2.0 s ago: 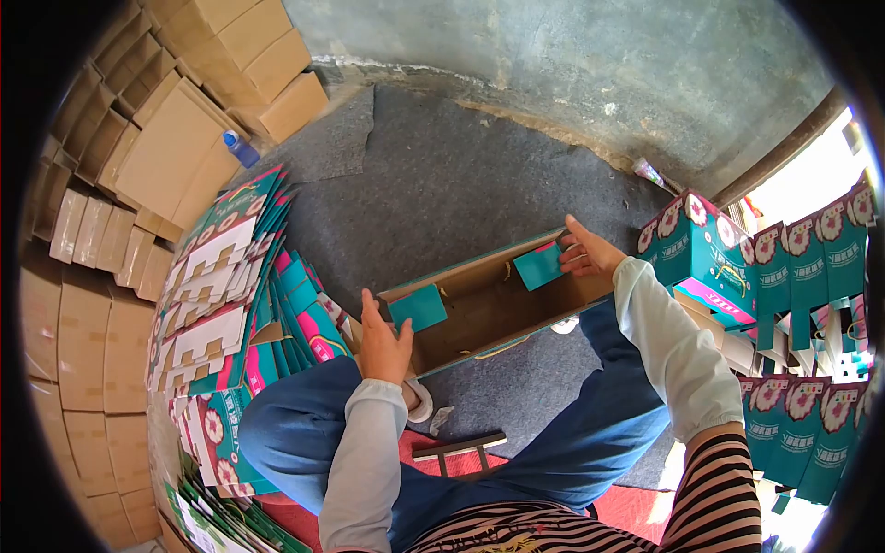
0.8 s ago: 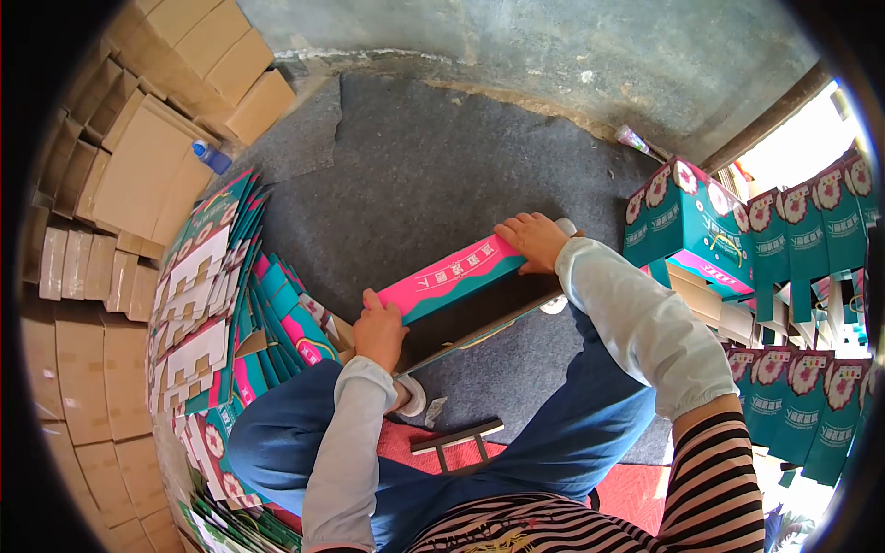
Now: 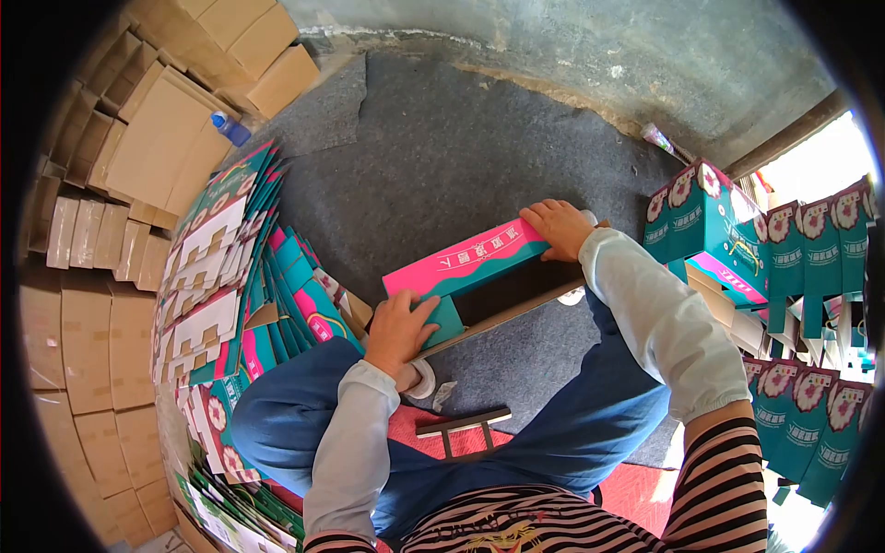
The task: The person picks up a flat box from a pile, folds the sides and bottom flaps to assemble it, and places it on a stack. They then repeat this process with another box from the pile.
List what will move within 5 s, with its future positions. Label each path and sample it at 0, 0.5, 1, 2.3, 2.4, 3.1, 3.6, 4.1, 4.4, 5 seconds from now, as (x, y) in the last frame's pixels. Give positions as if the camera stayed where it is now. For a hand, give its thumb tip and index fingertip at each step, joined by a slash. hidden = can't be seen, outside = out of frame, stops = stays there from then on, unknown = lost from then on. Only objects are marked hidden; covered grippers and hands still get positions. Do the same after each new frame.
teal and pink cardboard gift box: (480, 281) (487, 281) (492, 281) (485, 278) (487, 278) (481, 262) (679, 183) (747, 228) (748, 229) (748, 198)
left hand: (433, 329)/(432, 301) (430, 315)/(420, 277) (429, 307)/(423, 275) (426, 306)/(412, 273) (423, 304)/(400, 270) (399, 278)/(391, 283) (650, 194)/(638, 124) (715, 253)/(725, 203) (699, 256)/(707, 212) (378, 442)/(351, 395)
right hand: (546, 257)/(524, 212) (544, 257)/(523, 213) (570, 237)/(580, 250) (570, 254)/(583, 246) (572, 242)/(587, 238) (556, 201)/(567, 201) (774, 226)/(770, 217) (784, 300)/(786, 301) (779, 320)/(779, 315) (792, 352)/(781, 323)

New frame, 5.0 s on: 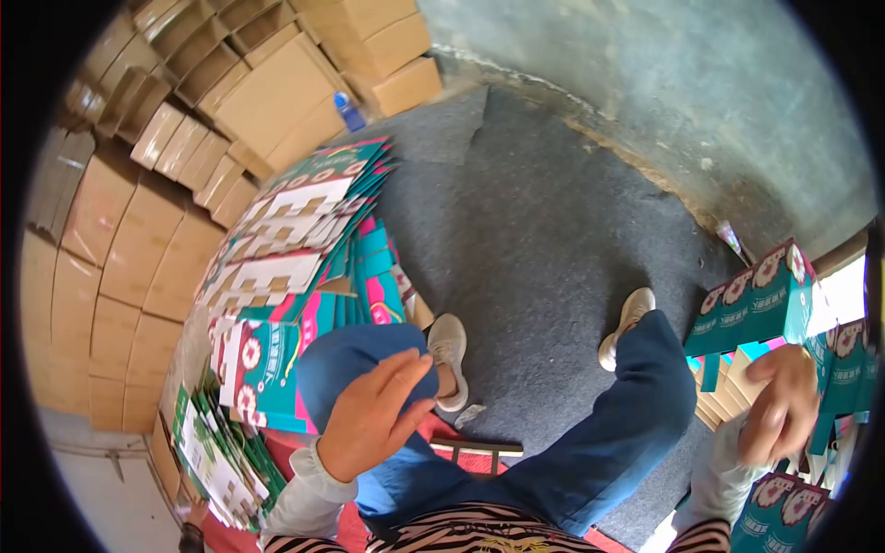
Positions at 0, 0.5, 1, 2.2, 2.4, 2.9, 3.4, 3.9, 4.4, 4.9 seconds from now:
teal and pink cardboard gift box: (315, 176) (315, 176) (317, 184) (501, 206) (520, 232) (506, 269) (566, 327) (538, 281) (540, 282) (546, 291)
left hand: (426, 408)/(424, 361) (321, 270)/(322, 260) (340, 193)/(350, 200) (406, 205)/(423, 227) (420, 226)/(415, 223) (473, 280)/(470, 257) (521, 338)/(534, 308) (372, 214)/(362, 195) (456, 281)/(452, 233) (489, 282)/(477, 240)
right hand: (774, 406)/(770, 385) (328, 507)/(272, 455) (522, 305)/(499, 288) (509, 204)/(513, 181) (553, 292)/(559, 266) (542, 446)/(535, 379) (560, 323)/(558, 305) (548, 268)/(553, 262) (579, 252)/(576, 250) (580, 246)/(580, 252)

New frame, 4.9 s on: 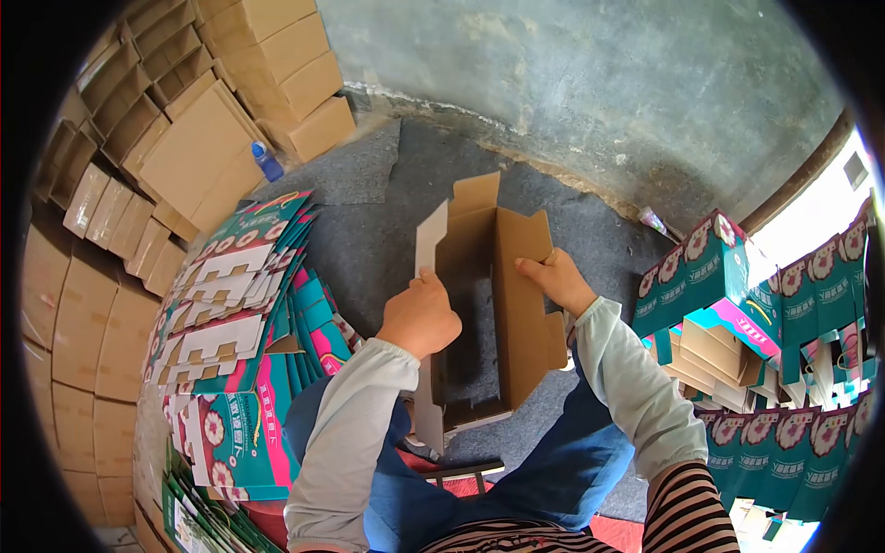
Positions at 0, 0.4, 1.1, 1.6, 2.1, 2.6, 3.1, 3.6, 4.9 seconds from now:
teal and pink cardboard gift box: (487, 311) (492, 321) (499, 336) (488, 345) (502, 343) (496, 339) (499, 344) (501, 341) (495, 321)
left hand: (440, 315)/(420, 277) (476, 335)/(458, 282) (471, 340)/(469, 286) (473, 340)/(466, 287) (485, 367)/(479, 318) (509, 410)/(479, 364) (516, 423)/(516, 394) (521, 430)/(516, 403) (480, 384)/(470, 348)
right hand: (519, 263)/(519, 269) (524, 277)/(528, 284) (523, 319)/(541, 287) (513, 483)/(507, 474) (517, 414)/(520, 393) (502, 316)/(515, 284) (499, 269)/(502, 240) (535, 272)/(545, 242) (554, 345)/(548, 298)

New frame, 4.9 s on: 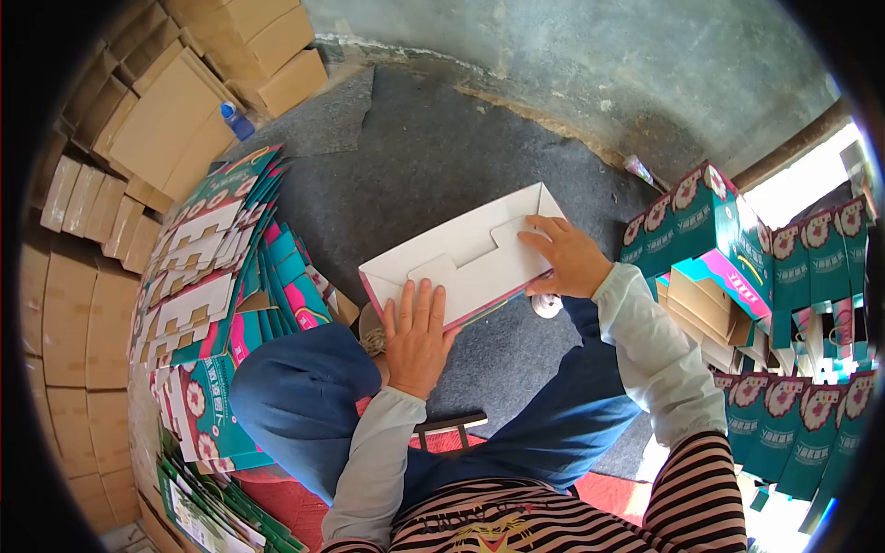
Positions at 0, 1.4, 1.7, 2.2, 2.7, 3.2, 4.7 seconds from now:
teal and pink cardboard gift box: (467, 260) (472, 268) (439, 208) (467, 265) (461, 273) (460, 267) (464, 267)
left hand: (454, 329)/(441, 289) (353, 274)/(379, 274) (329, 283)/(348, 259) (355, 302)/(370, 293) (385, 286)/(367, 303) (384, 282)/(370, 296) (387, 279)/(343, 255)
right hand: (533, 286)/(526, 236) (550, 180)/(529, 190) (574, 171)/(545, 185) (544, 237)/(535, 240) (528, 243)/(538, 246) (527, 238)/(540, 237) (524, 230)/(536, 202)

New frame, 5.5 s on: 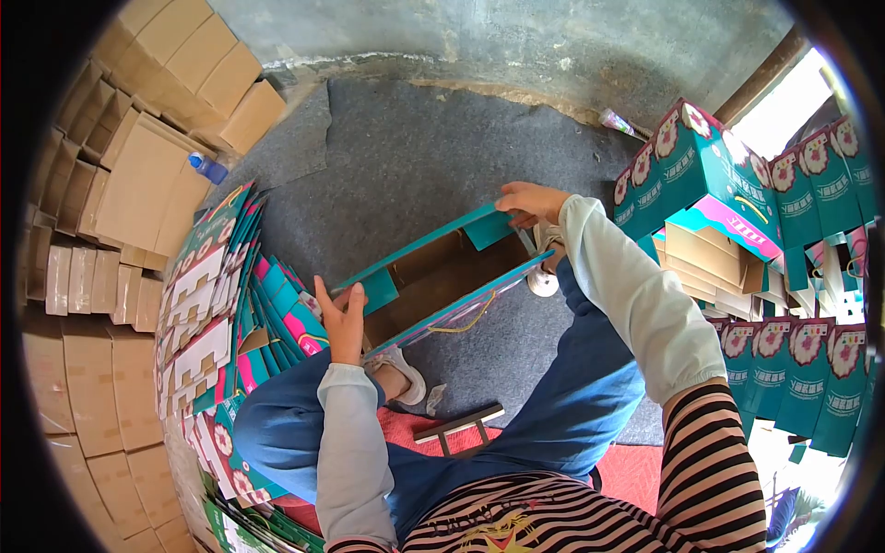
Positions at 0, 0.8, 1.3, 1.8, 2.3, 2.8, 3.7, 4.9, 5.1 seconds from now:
teal and pink cardboard gift box: (440, 279) (436, 279) (439, 278) (456, 277) (454, 276) (460, 271) (431, 280) (447, 282) (444, 279)
left hand: (359, 288)/(323, 278) (354, 310)/(342, 298) (358, 309)/(344, 298) (416, 285)/(405, 254) (414, 283)/(404, 252) (422, 296)/(401, 245) (349, 281)/(332, 252) (397, 333)/(370, 322) (394, 334)/(368, 319)
right hand: (493, 205)/(500, 195) (500, 232)/(495, 208) (499, 232)/(492, 210) (496, 222)/(499, 197) (510, 250)/(507, 197) (543, 231)/(526, 213) (487, 256)/(463, 225) (501, 199)/(502, 184) (518, 220)/(526, 223)

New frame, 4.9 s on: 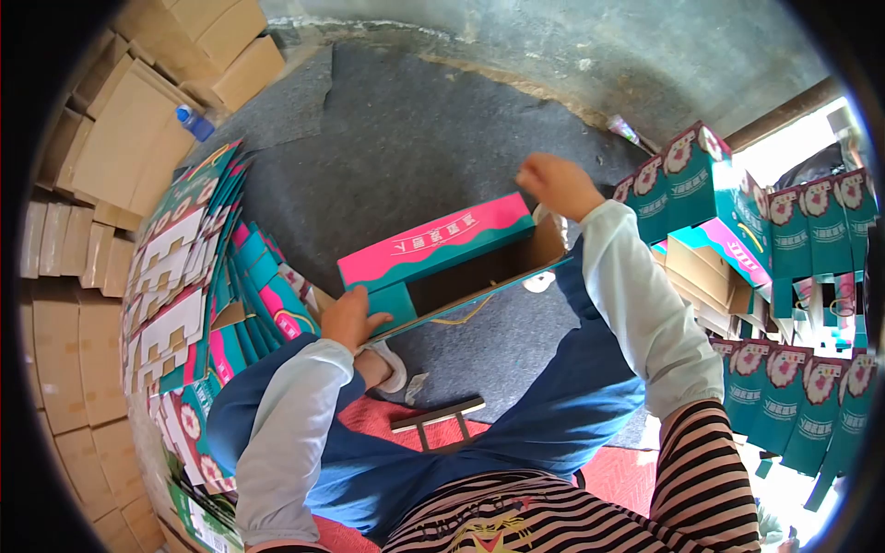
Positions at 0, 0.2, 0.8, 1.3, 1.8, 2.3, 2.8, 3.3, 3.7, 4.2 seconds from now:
teal and pink cardboard gift box: (449, 270) (450, 267) (445, 269) (451, 264) (446, 262) (448, 264) (448, 254) (696, 167) (763, 195) (781, 194)
left hand: (391, 319)/(361, 305) (389, 320)/(360, 302) (387, 320)/(361, 303) (389, 318)/(363, 305) (388, 316)/(364, 304) (365, 291)/(348, 298) (363, 267)/(353, 279) (599, 158)/(579, 103) (732, 208)/(736, 152) (686, 216)/(691, 170)
right hand: (521, 190)/(524, 174) (536, 215)/(541, 218) (514, 258)/(537, 221) (519, 251)/(537, 233) (519, 248)/(533, 230) (523, 240)/(537, 237) (511, 197)/(511, 205) (775, 206)/(773, 187) (794, 273)/(792, 269) (803, 263)/(802, 244)

